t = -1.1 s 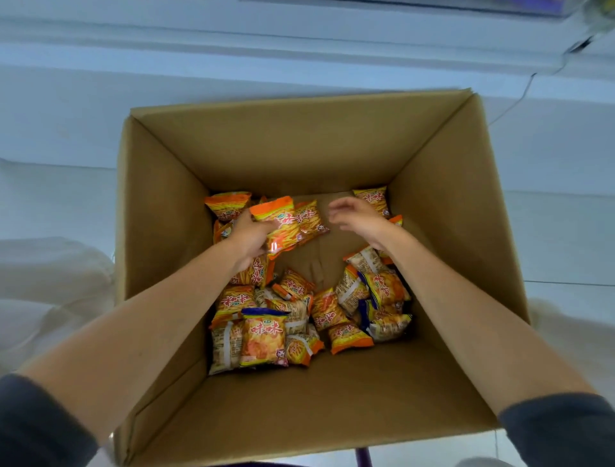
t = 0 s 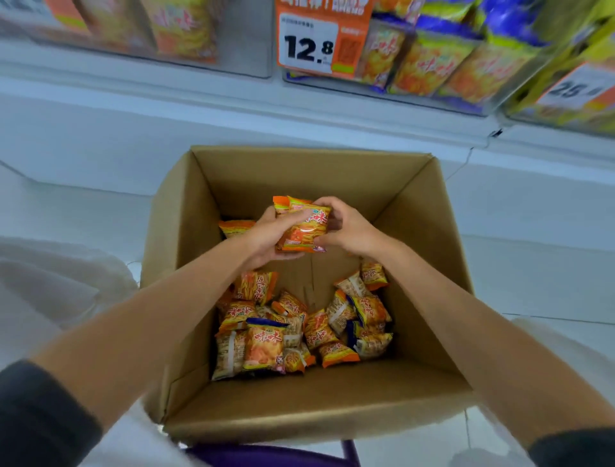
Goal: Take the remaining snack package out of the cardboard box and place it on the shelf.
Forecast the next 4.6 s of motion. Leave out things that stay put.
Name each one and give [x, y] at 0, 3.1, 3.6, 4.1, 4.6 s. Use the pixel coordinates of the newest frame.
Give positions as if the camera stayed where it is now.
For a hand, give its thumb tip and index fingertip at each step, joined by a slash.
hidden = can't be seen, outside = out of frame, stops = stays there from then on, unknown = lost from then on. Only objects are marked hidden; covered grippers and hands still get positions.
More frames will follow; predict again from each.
orange snack packet: [302, 227] outside outside outside outside
orange snack packet: [291, 208] outside outside outside outside
right hand: [313, 248]/[312, 211] outside outside outside outside

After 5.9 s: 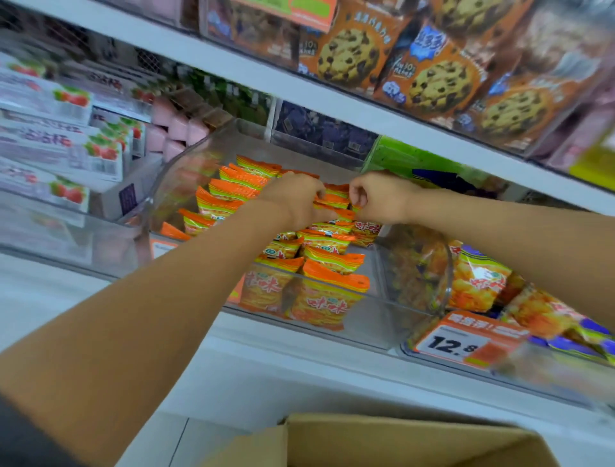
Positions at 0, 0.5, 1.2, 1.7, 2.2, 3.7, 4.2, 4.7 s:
orange snack packet: hidden outside outside outside outside [456, 452] [406, 238] [368, 242]
orange snack packet: hidden outside outside outside outside [430, 369] [401, 208] [363, 222]
left hand: [336, 214]/[322, 199] [375, 352]/[367, 361] outside outside outside outside/[415, 392] [308, 233]/[328, 192] [347, 225]/[331, 208]
right hand: [359, 220]/[355, 211] [442, 352]/[432, 354] outside outside outside outside/[441, 410] [409, 259]/[410, 205] [370, 260]/[367, 224]

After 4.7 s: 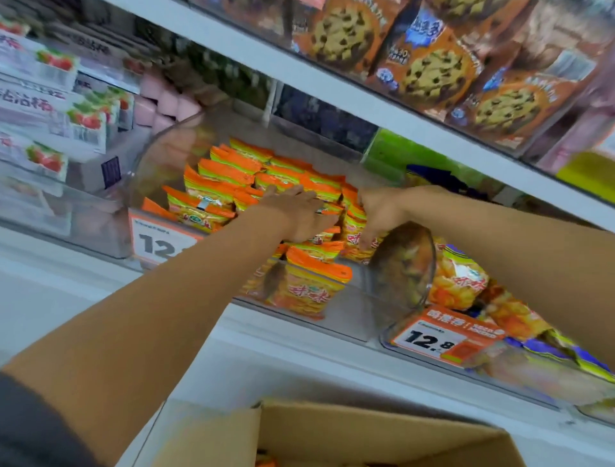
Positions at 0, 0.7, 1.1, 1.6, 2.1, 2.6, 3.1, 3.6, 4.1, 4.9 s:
orange snack packet: [357, 234] [358, 238] [354, 240] [354, 257] stops
left hand: [336, 216]/[322, 197] [336, 216]/[321, 199] [337, 217]/[323, 200] [323, 220]/[317, 219] outside outside outside outside outside outside
right hand: [357, 252]/[357, 216] [359, 260]/[354, 214] [356, 248]/[356, 207] [375, 226]/[363, 212] [427, 455]/[419, 451] outside outside outside outside outside

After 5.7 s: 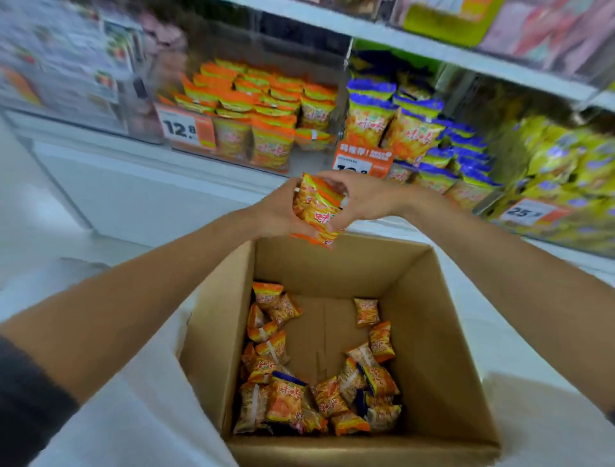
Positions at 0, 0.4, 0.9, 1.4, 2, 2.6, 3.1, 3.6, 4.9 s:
orange snack packet: [313, 139] [313, 138] [312, 136] [312, 135] [312, 119] hidden hidden hidden hidden
orange snack packet: [316, 214] [308, 132] [325, 117] [343, 152] [355, 151] [323, 106] [320, 117] [314, 141] [306, 146]
orange snack packet: [322, 195] [297, 116] [317, 96] [336, 128] [346, 128] [310, 92] [307, 99] [306, 119] hidden
left hand: [322, 236]/[311, 186] [295, 162]/[298, 103] [309, 134]/[309, 126] [302, 135]/[304, 135] [302, 115]/[299, 119] [296, 115]/[298, 118] [286, 118]/[292, 110] [283, 141]/[286, 103] [258, 128]/[258, 127]
right hand: [325, 231]/[314, 180] [311, 154]/[309, 113] [324, 129]/[334, 88] [342, 164]/[350, 130] [351, 161]/[360, 122] [315, 117]/[322, 84] [310, 122]/[315, 88] [310, 142]/[302, 106] [281, 140]/[278, 131]

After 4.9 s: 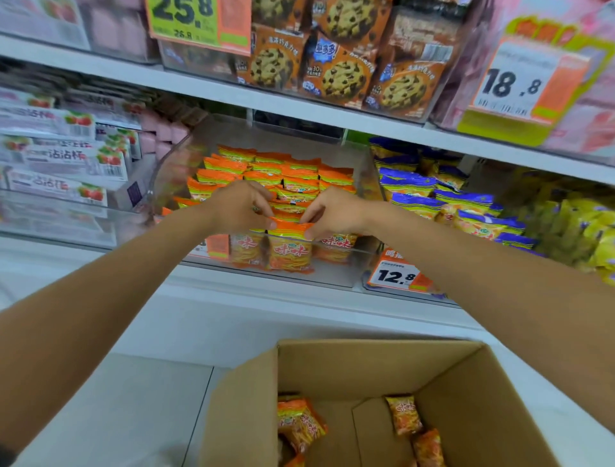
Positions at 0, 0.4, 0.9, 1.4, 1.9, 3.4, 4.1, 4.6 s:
orange snack packet: hidden hidden hidden outside outside outside [332, 455] [365, 375]
orange snack packet: hidden hidden hidden outside outside outside [390, 428] [392, 388]
left hand: [277, 227]/[278, 225] [278, 229]/[282, 226] [279, 229]/[282, 224] [333, 316]/[332, 317] [334, 448]/[330, 443] outside [347, 452]/[325, 441] [401, 393]/[374, 368]
right hand: [306, 240]/[300, 227] [337, 242]/[345, 224] [343, 232]/[344, 225] [382, 311]/[372, 308] [414, 462]/[404, 459] outside [396, 446]/[389, 410] [404, 435]/[401, 336]

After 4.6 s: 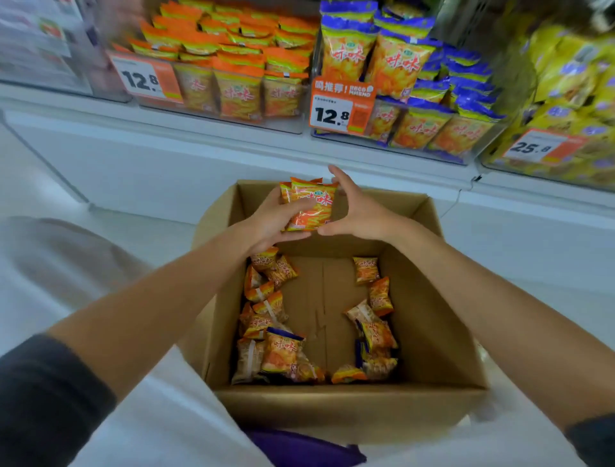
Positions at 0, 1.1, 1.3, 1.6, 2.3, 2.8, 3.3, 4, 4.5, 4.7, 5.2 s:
orange snack packet: [302, 203] [209, 14] [217, 22] [214, 24] [213, 18] outside outside outside outside hidden hidden
orange snack packet: [313, 204] [279, 35] [278, 72] [282, 98] [283, 105] [283, 105] [283, 105] [283, 105] [283, 105] [283, 105] hidden
orange snack packet: [263, 257] [263, 257] [263, 257] [263, 257] [263, 257] [263, 257] [263, 257] [263, 257] [263, 257] [269, 254] [277, 260]
left hand: [318, 205]/[307, 195] [219, 36]/[199, 12] [221, 36]/[203, 14] [217, 35]/[198, 14] [215, 37]/[202, 17] [177, 24]/[175, 9] [190, 36]/[182, 19] [188, 31]/[181, 28] [279, 226]/[277, 224] [274, 253]/[272, 243] [283, 262]/[279, 249]
right hand: [314, 231]/[329, 168] [279, 50]/[287, 20] [283, 62]/[286, 60] [280, 93]/[282, 83] [229, 40]/[231, 13] outside outside [223, 25]/[219, 21] [312, 233]/[306, 231] [332, 272]/[326, 271] [339, 279]/[335, 274]

